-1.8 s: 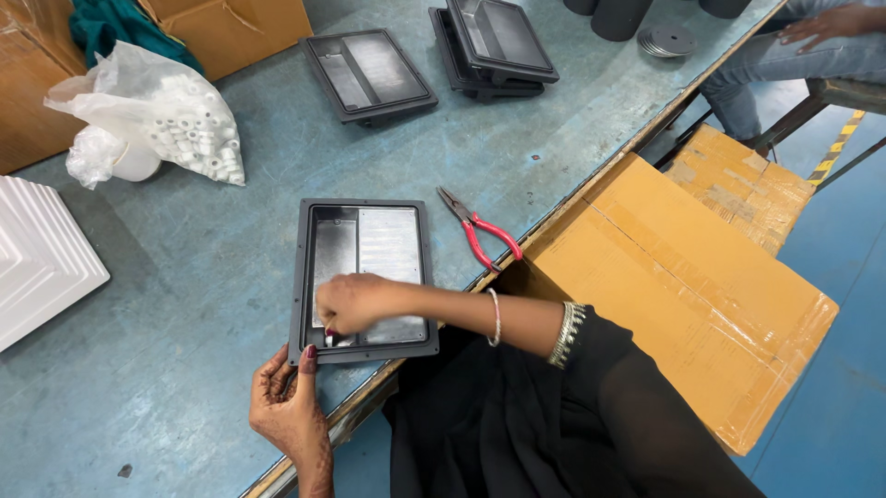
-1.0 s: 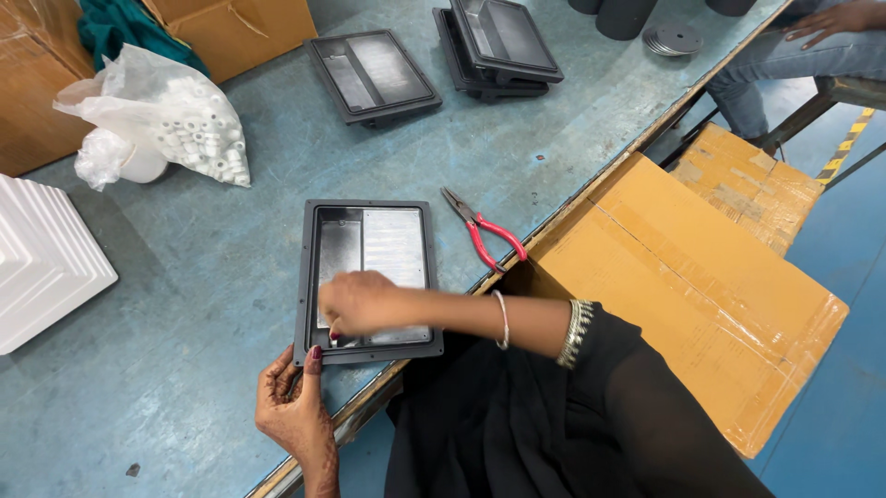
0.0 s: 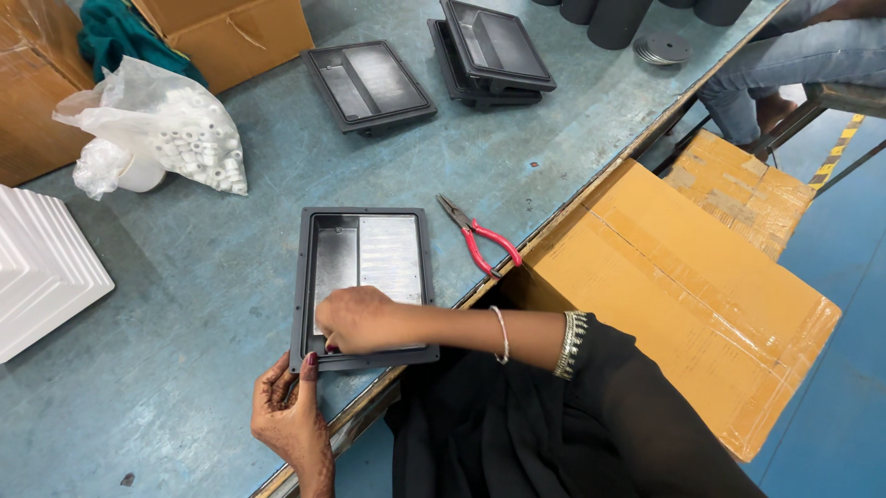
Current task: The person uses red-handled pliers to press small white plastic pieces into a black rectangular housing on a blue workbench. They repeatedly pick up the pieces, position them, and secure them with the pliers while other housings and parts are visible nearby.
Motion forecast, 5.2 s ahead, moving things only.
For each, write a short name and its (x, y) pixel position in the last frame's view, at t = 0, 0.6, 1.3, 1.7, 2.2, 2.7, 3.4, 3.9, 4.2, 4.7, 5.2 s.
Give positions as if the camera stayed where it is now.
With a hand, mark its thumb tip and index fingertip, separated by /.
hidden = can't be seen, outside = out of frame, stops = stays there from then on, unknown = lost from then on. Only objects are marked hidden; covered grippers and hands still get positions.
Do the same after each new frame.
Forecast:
black rectangular housing: (364, 288) (367, 287) (365, 285) (361, 291) (362, 288) (363, 290) (359, 293) (355, 294) (354, 295) stops
red-handled pliers: (471, 231) (471, 231) (471, 231) (471, 231) (471, 231) (471, 231) (471, 231) (471, 231) (471, 231) (471, 231) (457, 254)
left hand: (309, 358)/(290, 354) (311, 356)/(293, 353) (311, 355)/(290, 353) (308, 362)/(288, 358) (307, 361)/(288, 358) (306, 363)/(286, 360) (303, 366)/(283, 361) (301, 367)/(282, 364) (299, 367)/(281, 365) (303, 371)/(279, 364) (322, 381)/(297, 356)
right hand: (334, 346)/(343, 338) (337, 347)/(345, 337) (336, 343)/(341, 336) (328, 357)/(337, 341) (332, 350)/(337, 340) (330, 348)/(338, 339) (330, 356)/(339, 349) (326, 361)/(330, 348) (326, 353)/(333, 347) (360, 283)/(356, 274) (461, 285)/(467, 254)

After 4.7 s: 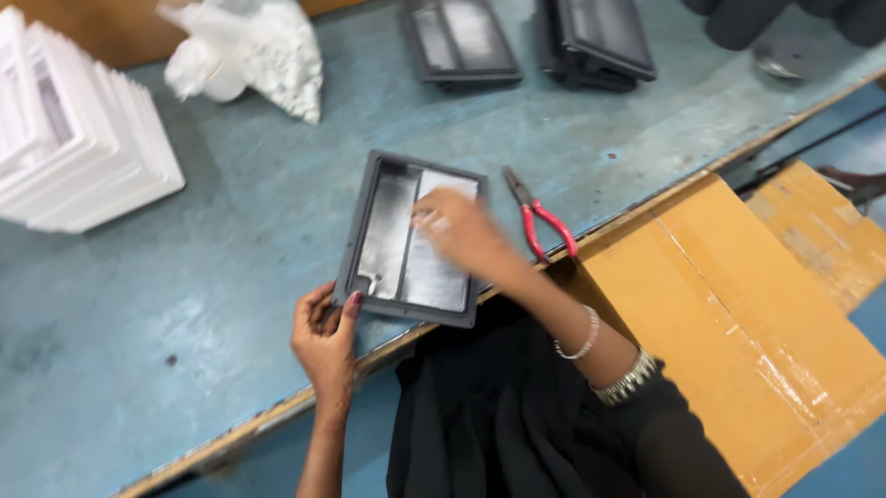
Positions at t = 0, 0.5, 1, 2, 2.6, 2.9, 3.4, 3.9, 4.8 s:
red-handled pliers: (533, 212) (526, 215) (550, 215) (380, 245) (369, 256) (373, 260) (375, 259) (379, 257) (383, 252)
left hand: (354, 298)/(333, 286) (371, 310)/(351, 282) (369, 314)/(336, 281) (372, 265)/(372, 241) (362, 279)/(369, 258) (377, 290)/(378, 269) (386, 283)/(382, 259) (379, 288)/(381, 260) (381, 288)/(384, 256)
right hand: (421, 226)/(418, 217) (517, 250)/(531, 220) (576, 229)/(567, 217) (396, 200)/(391, 199) (384, 210)/(376, 209) (381, 214)/(368, 213) (380, 215)/(368, 214) (388, 214)/(374, 213) (364, 291)/(381, 185)

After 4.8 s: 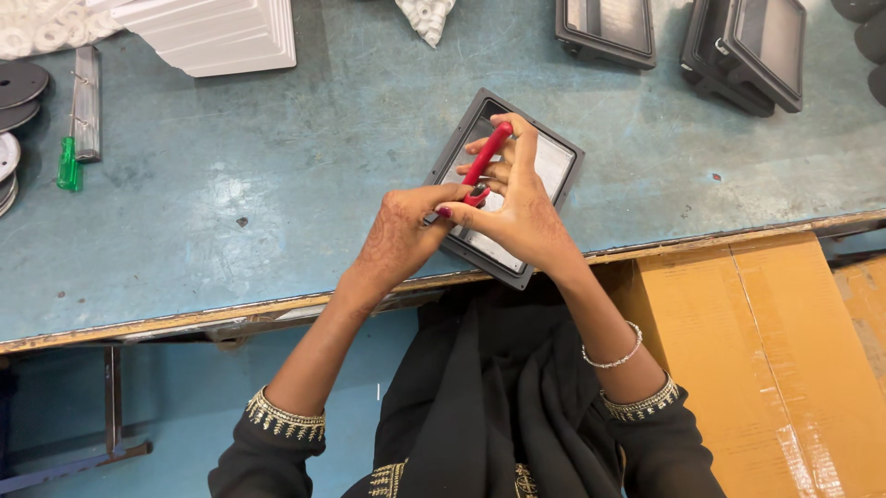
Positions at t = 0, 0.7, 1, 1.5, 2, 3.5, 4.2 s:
black rectangular housing: (497, 188) (607, 281) (652, 330) (536, 216) (512, 204) (525, 195) (521, 178)
red-handled pliers: (475, 180) (585, 254) (641, 324) (521, 237) (494, 201) (571, 221) (545, 204)
small white plastic piece: (436, 221) (436, 221) (436, 221) (482, 256) (467, 256) (502, 258) hidden
left hand: (456, 216)/(471, 186) (546, 268)/(539, 254) (590, 324)/(569, 310) (475, 255)/(464, 260) (449, 250)/(445, 260) (492, 251)/(482, 261) (547, 188)/(554, 199)
right hand: (444, 211)/(496, 115) (581, 262)/(629, 213) (648, 330)/(702, 282) (529, 251)/(563, 178) (504, 169)/(506, 134) (621, 184)/(604, 180) (569, 185)/(591, 135)

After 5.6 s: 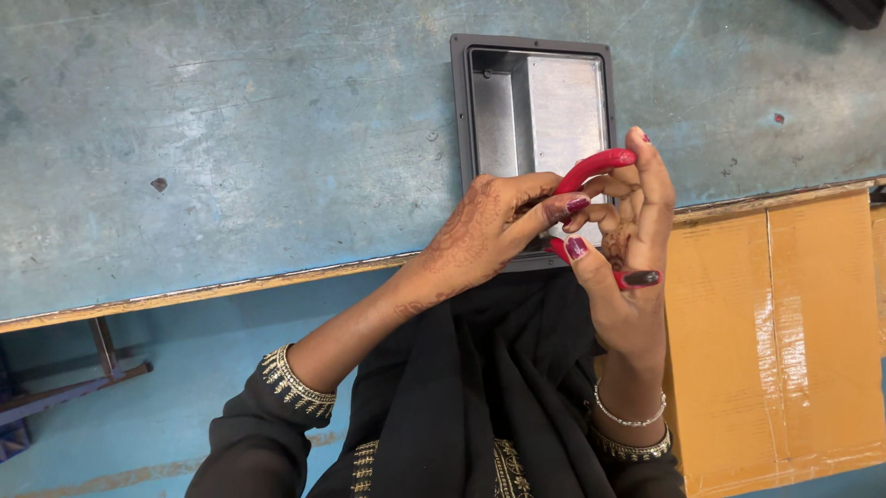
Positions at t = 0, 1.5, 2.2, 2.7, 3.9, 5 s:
red-handled pliers: (565, 221) (564, 217) (557, 226) (554, 234) (552, 221) (534, 218)
left hand: (574, 201)/(576, 203) (574, 194)/(569, 205) (565, 216)/(565, 199) (467, 251)/(439, 211) (558, 207)/(557, 192) (484, 251)/(462, 246)
right hand: (574, 234)/(640, 146) (576, 226)/(639, 140) (551, 246)/(655, 146) (564, 223)/(633, 153) (547, 253)/(642, 149) (532, 220)/(595, 138)

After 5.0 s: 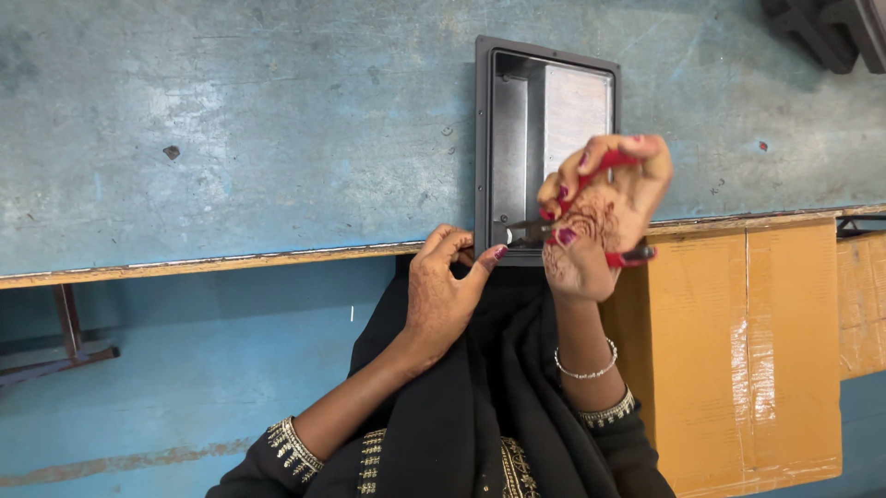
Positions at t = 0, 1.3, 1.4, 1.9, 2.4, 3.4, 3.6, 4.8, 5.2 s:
black rectangular housing: (547, 152) (546, 162) (548, 162) (560, 170) (556, 166) (561, 168) (565, 172) stops
red-handled pliers: (565, 221) (567, 242) (568, 241) (562, 203) (562, 238) (564, 212) (560, 197) (563, 207) (545, 181)
small white plastic piece: (508, 235) (504, 252) stops
right hand: (564, 223)/(630, 150) (578, 250)/(651, 170) (582, 243)/(652, 165) (586, 175)/(631, 92) (552, 244)/(645, 144) (591, 176)/(641, 103) (583, 155)/(616, 87) (588, 166)/(630, 98) (557, 126)/(576, 72)

